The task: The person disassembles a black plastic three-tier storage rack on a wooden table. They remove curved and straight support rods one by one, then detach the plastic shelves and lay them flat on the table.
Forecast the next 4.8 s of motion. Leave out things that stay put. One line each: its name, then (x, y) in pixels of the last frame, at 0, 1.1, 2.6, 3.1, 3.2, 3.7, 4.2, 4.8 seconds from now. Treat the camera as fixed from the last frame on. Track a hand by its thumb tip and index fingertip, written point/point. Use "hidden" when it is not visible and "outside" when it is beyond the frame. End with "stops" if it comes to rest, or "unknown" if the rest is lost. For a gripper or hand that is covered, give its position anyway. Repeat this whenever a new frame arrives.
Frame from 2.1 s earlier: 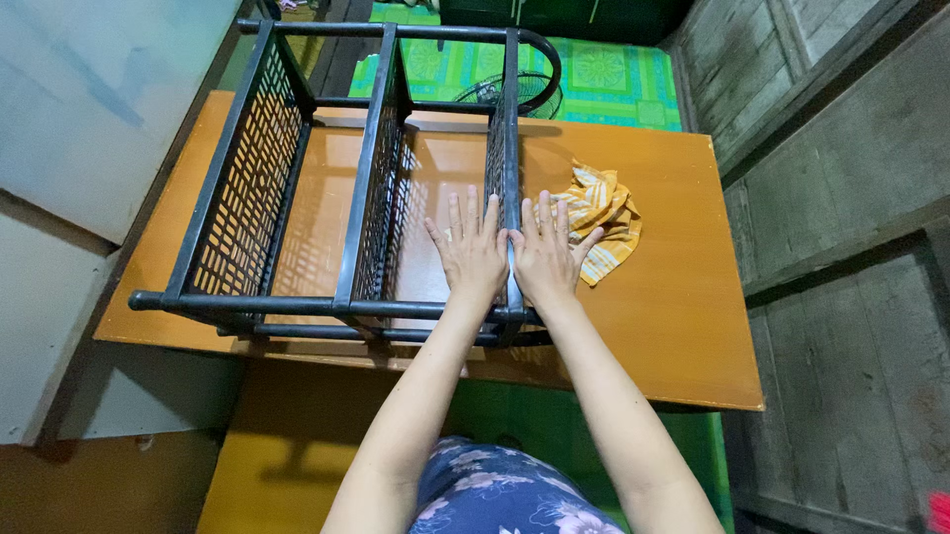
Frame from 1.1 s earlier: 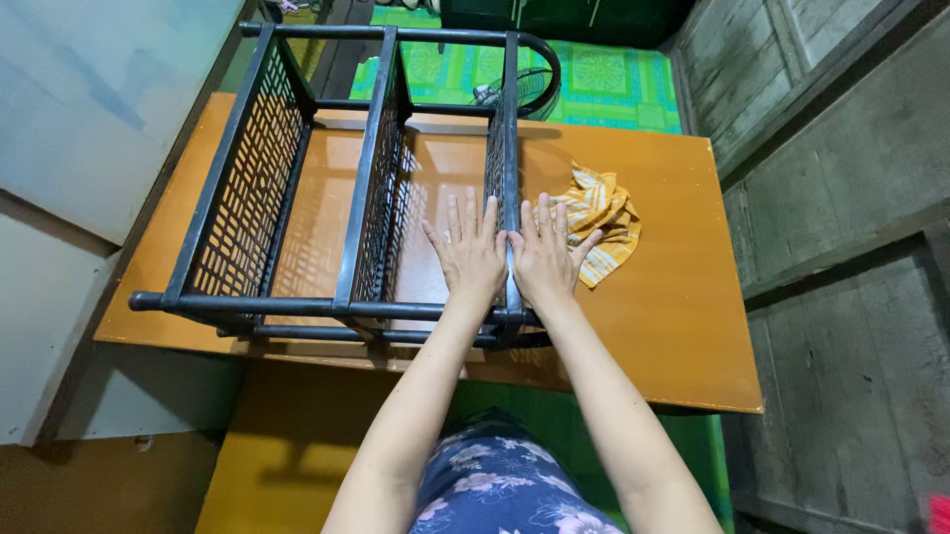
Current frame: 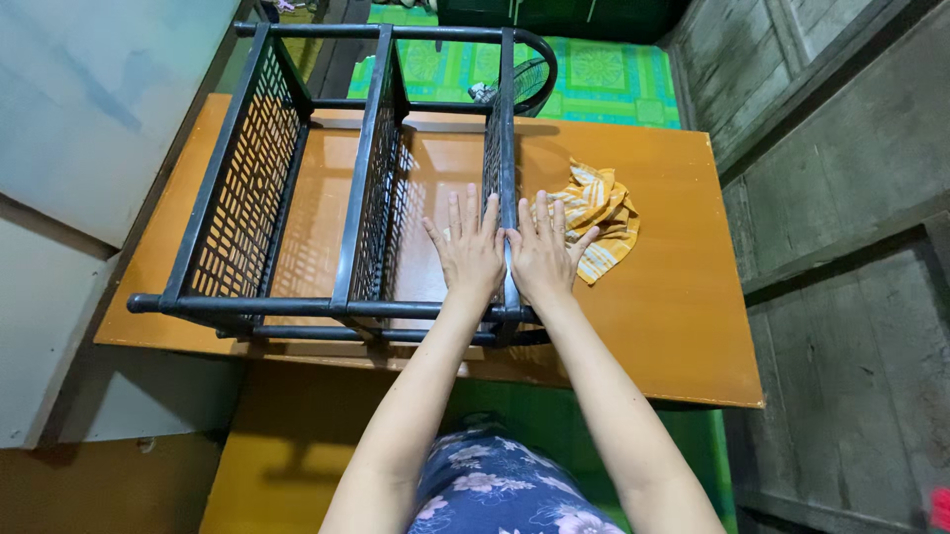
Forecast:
orange and white striped cloth: (598, 218) (598, 218) (588, 213) (570, 217) (562, 221) (561, 229) stops
left hand: (501, 233)/(492, 195) (522, 279)/(516, 271) (524, 276)/(520, 268) (525, 271)/(522, 263) stops
right hand: (511, 232)/(526, 201) (537, 294)/(544, 316) (555, 256)/(575, 216) (532, 259)/(531, 241) (514, 250)/(510, 236) (541, 287)/(537, 293) (536, 282)/(540, 303) (553, 287)/(553, 308)

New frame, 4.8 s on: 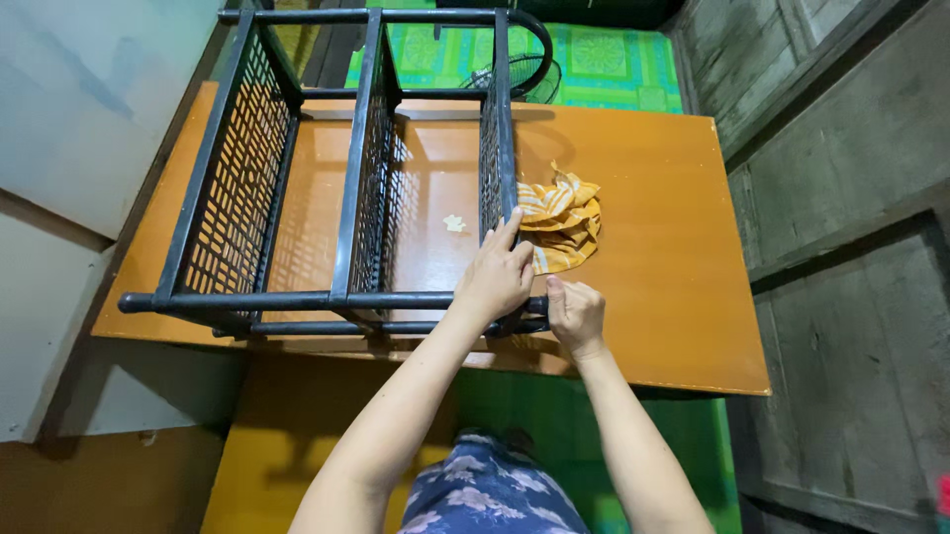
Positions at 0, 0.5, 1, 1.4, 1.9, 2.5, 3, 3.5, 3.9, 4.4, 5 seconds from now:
black plastic storage rack: (371, 175) (379, 178) (380, 177) (377, 172) (388, 177) (394, 168) (388, 168) (386, 172) (363, 179) stops
curved black plastic rod: (564, 309) (577, 301) (570, 297) (571, 300) (643, 293) (657, 286) (647, 271) (665, 267) stops
black perforated plastic shelf: (497, 166) (505, 170) (511, 169) (509, 164) (509, 175) (513, 167) (510, 167) (507, 169) (485, 179) (485, 183) (487, 191)
left hand: (528, 261)/(525, 254) (530, 251)/(523, 245) (530, 256)/(528, 246) (528, 257)/(526, 247) (524, 259)/(517, 250) (521, 264)/(520, 247) (519, 264)/(517, 252) (517, 279)/(520, 251) (478, 306)/(490, 273) (475, 316)/(491, 282) (485, 250)/(452, 193)
right hand: (552, 277)/(551, 298) (553, 300)/(563, 283) (555, 291)/(551, 295) (558, 293)/(559, 303) (629, 287)/(627, 296) (651, 268)/(650, 276) (645, 262)/(673, 254) (528, 228)/(512, 219) (477, 225)/(476, 216) (468, 235)/(493, 181) (513, 235)/(518, 211)

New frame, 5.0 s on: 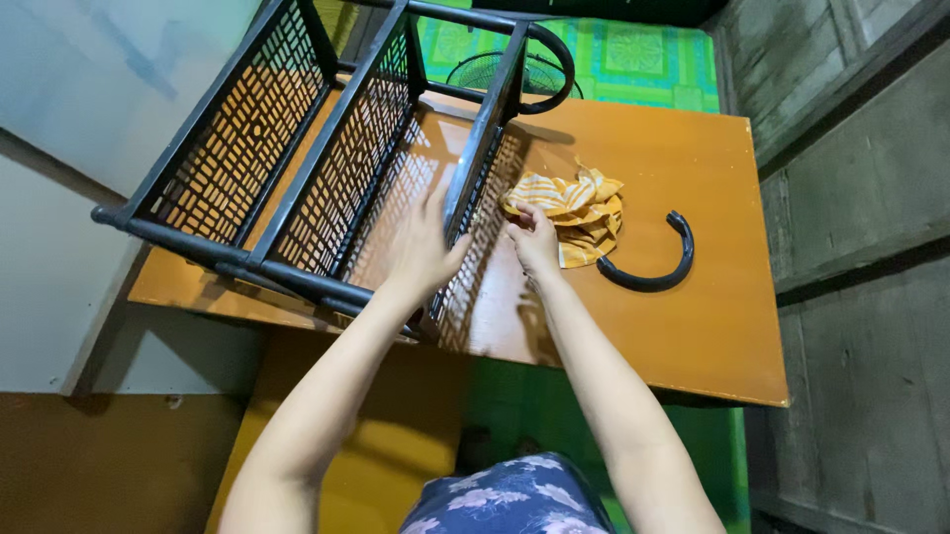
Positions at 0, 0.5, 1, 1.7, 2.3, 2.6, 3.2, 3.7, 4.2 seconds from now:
black plastic storage rack: (353, 157) (352, 150) (345, 159) (333, 157) (336, 162) (337, 158) (337, 133) stops
curved black plastic rod: (568, 68) (568, 68) (568, 68) (583, 73) (597, 36) (593, 35) (599, 35) (591, 59) (578, 77)
black perforated plastic shelf: (475, 178) (472, 175) (467, 200) (433, 235) (430, 232) (431, 231) (406, 234) (388, 245) (386, 249)
left hand: (470, 237)/(439, 177) (465, 158)/(459, 127) (460, 199)/(461, 166) (519, 166)/(508, 109) (501, 141)/(526, 100) (505, 139)/(528, 98) (507, 160)/(531, 119) (525, 158)/(549, 116) (534, 162)/(552, 126)
right hand: (509, 228)/(516, 205) (547, 217)/(549, 199) (559, 181)/(570, 156) (567, 124)/(582, 97) (554, 109)/(569, 125) (556, 110)/(571, 123) (561, 132)/(576, 149) (552, 161)/(563, 166) (544, 168)/(553, 171)

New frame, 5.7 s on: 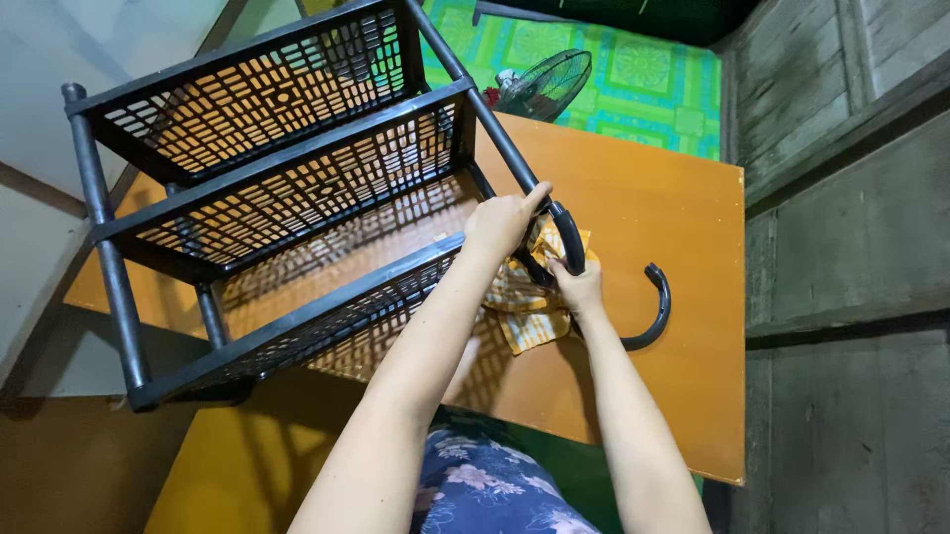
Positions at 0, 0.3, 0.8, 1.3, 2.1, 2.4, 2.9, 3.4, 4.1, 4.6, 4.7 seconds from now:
black plastic storage rack: (297, 187) (292, 182) (299, 190) (306, 186) (305, 180) (303, 181) (297, 189) (287, 202) (287, 203) (314, 218) (323, 218)
curved black plastic rod: (649, 337) (649, 337) (649, 337) (649, 337) (673, 314) (667, 298) stops
curved black plastic rod: (573, 264) (613, 276) (693, 331) (664, 327) (693, 299) (694, 270) (687, 263) stops
black perforated plastic shelf: (356, 309) (349, 302) (346, 312) (345, 307) (346, 302) (346, 304) (346, 316) (367, 307) (356, 307) (457, 274) (465, 266)
left hand: (517, 215)/(544, 186) (520, 210)/(542, 183) (521, 217)/(545, 186) (517, 215)/(545, 187) (514, 216)/(542, 186) (511, 217)/(541, 183) (514, 218)/(543, 187) (409, 215)/(383, 177) (147, 297)/(105, 254) (278, 324)/(223, 316) (299, 324)/(246, 319)
right hand: (549, 263)/(554, 271) (592, 274)/(596, 279) (700, 288)/(704, 298) (646, 310)/(681, 318) (680, 304)/(703, 302) (678, 268)/(715, 265) (643, 248)/(672, 230) (499, 279)/(527, 247) (339, 319)/(339, 276) (460, 277)/(474, 229) (471, 285)/(488, 237)

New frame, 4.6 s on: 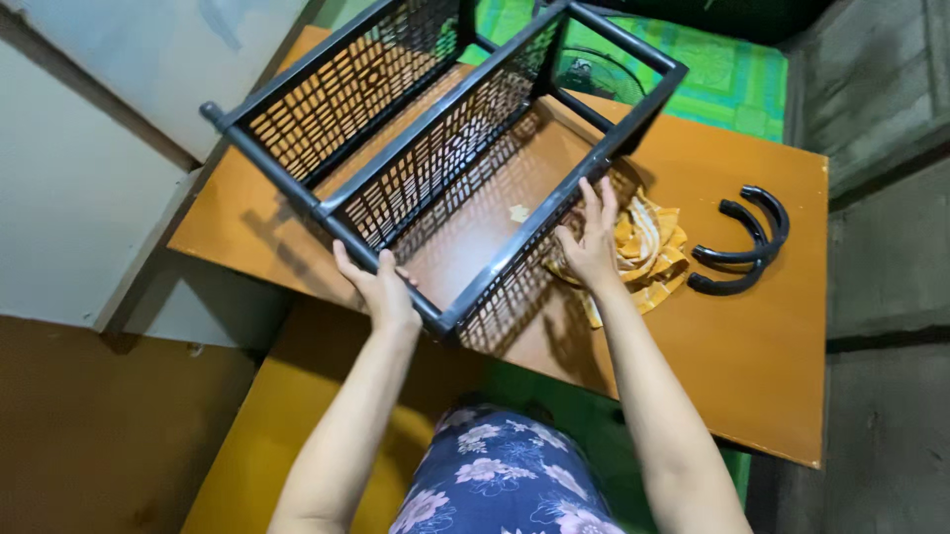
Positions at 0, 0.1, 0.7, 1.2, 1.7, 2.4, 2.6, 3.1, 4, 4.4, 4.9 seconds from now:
black plastic storage rack: (438, 151) (447, 152) (486, 134) (491, 140) (474, 142) (475, 137) (476, 140) (475, 141) (464, 138) stops
black perforated plastic shelf: (557, 220) (564, 213) (612, 168) (617, 176) (601, 169) (604, 171) (602, 175) (603, 174) (596, 173) stops
left hand: (388, 253)/(338, 242) (409, 254)/(360, 246) (513, 262)/(499, 233) (548, 263)/(530, 277) (552, 263)/(534, 278) (543, 249)/(532, 261) (513, 230)/(509, 218) (533, 260)/(508, 273) stops
right hand: (558, 224)/(580, 176) (569, 231)/(588, 186) (567, 278)/(562, 275) (548, 270)/(556, 271) (553, 267)/(556, 273) (541, 288)/(545, 273) (527, 311)/(542, 277) (539, 313)/(535, 274) (538, 314)/(539, 283) stops

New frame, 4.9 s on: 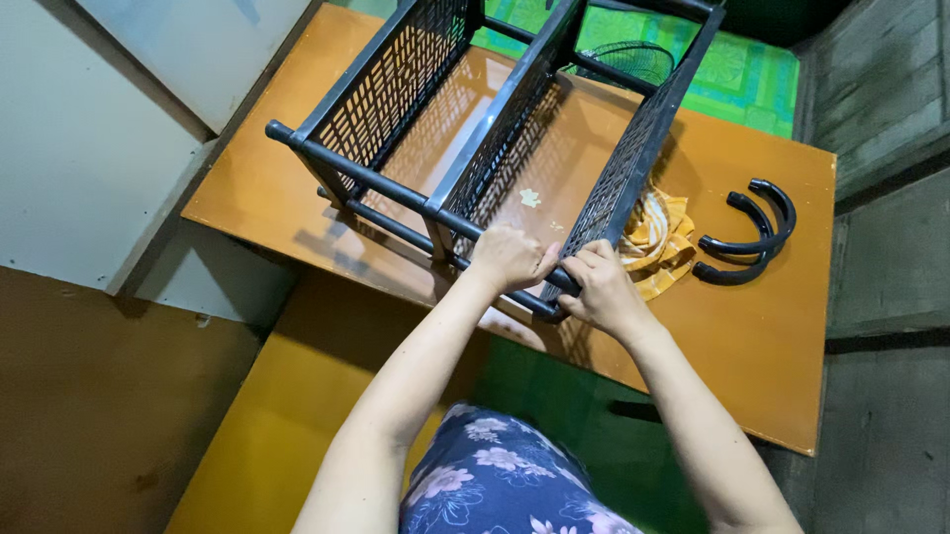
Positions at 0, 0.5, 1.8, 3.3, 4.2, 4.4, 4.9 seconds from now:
black plastic storage rack: (499, 126) (513, 128) (510, 132) (491, 135) (491, 137) (489, 147) (489, 147)
black perforated plastic shelf: (628, 166) (635, 178) (630, 179) (622, 190) (623, 196) (629, 201) (630, 213)
left hand: (559, 248)/(532, 260) (546, 288)/(560, 269) (562, 284)/(564, 279) (552, 258)/(567, 253) (540, 266)/(577, 248) (534, 275)/(574, 254) (528, 332)/(552, 295)
right hand: (563, 302)/(566, 273) (563, 298)/(613, 240) (560, 297)/(601, 254) (580, 288)/(618, 248) (583, 288)/(621, 248) (580, 288)/(629, 249) (574, 325)/(614, 288)

